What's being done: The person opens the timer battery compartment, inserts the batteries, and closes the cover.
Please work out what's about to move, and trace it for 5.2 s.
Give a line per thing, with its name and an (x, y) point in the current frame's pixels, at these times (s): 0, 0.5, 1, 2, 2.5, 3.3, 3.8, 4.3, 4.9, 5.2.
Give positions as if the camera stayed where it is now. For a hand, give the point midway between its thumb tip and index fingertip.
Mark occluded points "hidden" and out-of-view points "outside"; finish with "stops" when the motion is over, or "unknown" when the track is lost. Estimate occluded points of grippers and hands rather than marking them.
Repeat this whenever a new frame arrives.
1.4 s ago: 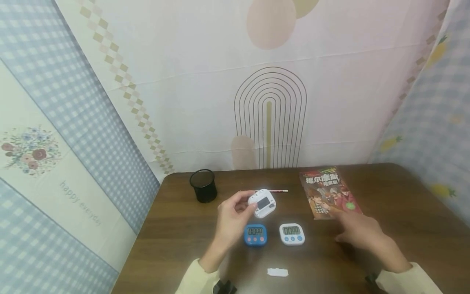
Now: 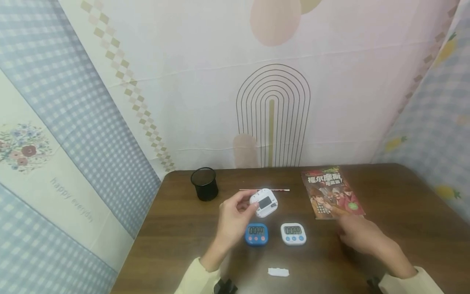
small dark battery: hidden hidden hidden hidden (295, 213) (280, 214) (276, 213) stops
left hand: (260, 198) (261, 199) (261, 199) (261, 199) (262, 200) (264, 201) (265, 202) (266, 202) (268, 204) (269, 205)
right hand: (337, 228) (340, 235) (330, 234) (302, 221) (294, 215) (284, 217) (279, 218) (274, 219) (271, 217) (270, 217)

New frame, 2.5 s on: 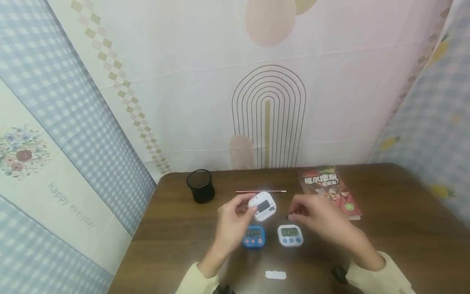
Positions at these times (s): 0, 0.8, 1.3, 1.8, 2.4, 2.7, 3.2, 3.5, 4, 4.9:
small dark battery: (292, 215) (276, 216) (272, 216) (271, 217) (269, 218) (270, 219) (272, 217) stops
right hand: (291, 217) (280, 219) (275, 221) (271, 221) (268, 220) (267, 219) (269, 210) stops

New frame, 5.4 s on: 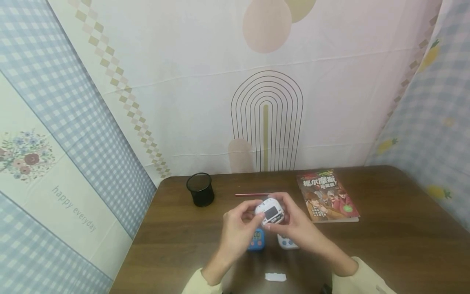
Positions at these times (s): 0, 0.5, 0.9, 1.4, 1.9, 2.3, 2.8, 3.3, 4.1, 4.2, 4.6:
left hand: (266, 208) (267, 208) (267, 209) (267, 208) (265, 207) (258, 203) stops
right hand: (268, 211) (270, 210) (270, 211) (271, 211) (270, 212) (274, 225) (272, 243) (276, 264) (281, 272) stops

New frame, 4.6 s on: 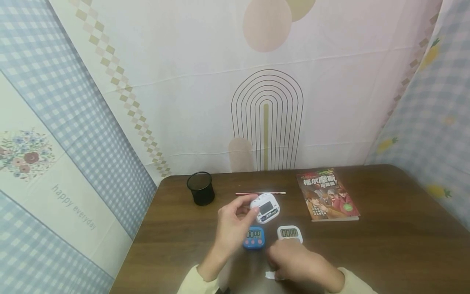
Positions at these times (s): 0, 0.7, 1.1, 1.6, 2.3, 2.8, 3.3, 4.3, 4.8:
white battery cover: (272, 275) (270, 274) (270, 274) (272, 271) (266, 257) (264, 244) (264, 233) (270, 217) (271, 215)
right hand: (281, 274) (280, 272) (280, 272) (282, 271) (270, 261) (264, 246) (265, 235) (272, 215) (272, 215)

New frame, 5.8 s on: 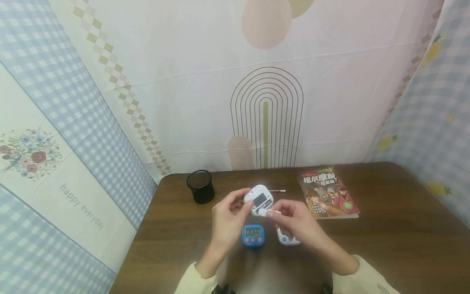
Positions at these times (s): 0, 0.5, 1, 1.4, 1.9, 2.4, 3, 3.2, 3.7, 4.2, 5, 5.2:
white digital timer: (258, 200) (260, 200) (263, 203) (264, 204) (265, 205) (264, 205) (261, 205) (257, 205) (249, 209) (237, 212) (220, 223) (219, 227)
white battery cover: (267, 212) (269, 214) (270, 213) (269, 212) (270, 212) (269, 212) (266, 213) (262, 213) (254, 217) hidden hidden hidden
left hand: (254, 196) (255, 197) (258, 199) (259, 200) (260, 200) (259, 200) (256, 200) (251, 198) (241, 203) (235, 213) (224, 223) (222, 228)
right hand: (270, 215) (273, 216) (275, 212) (273, 209) (269, 207) (268, 207) (265, 205) (258, 207) (247, 211) (235, 214) (222, 224) (222, 229)

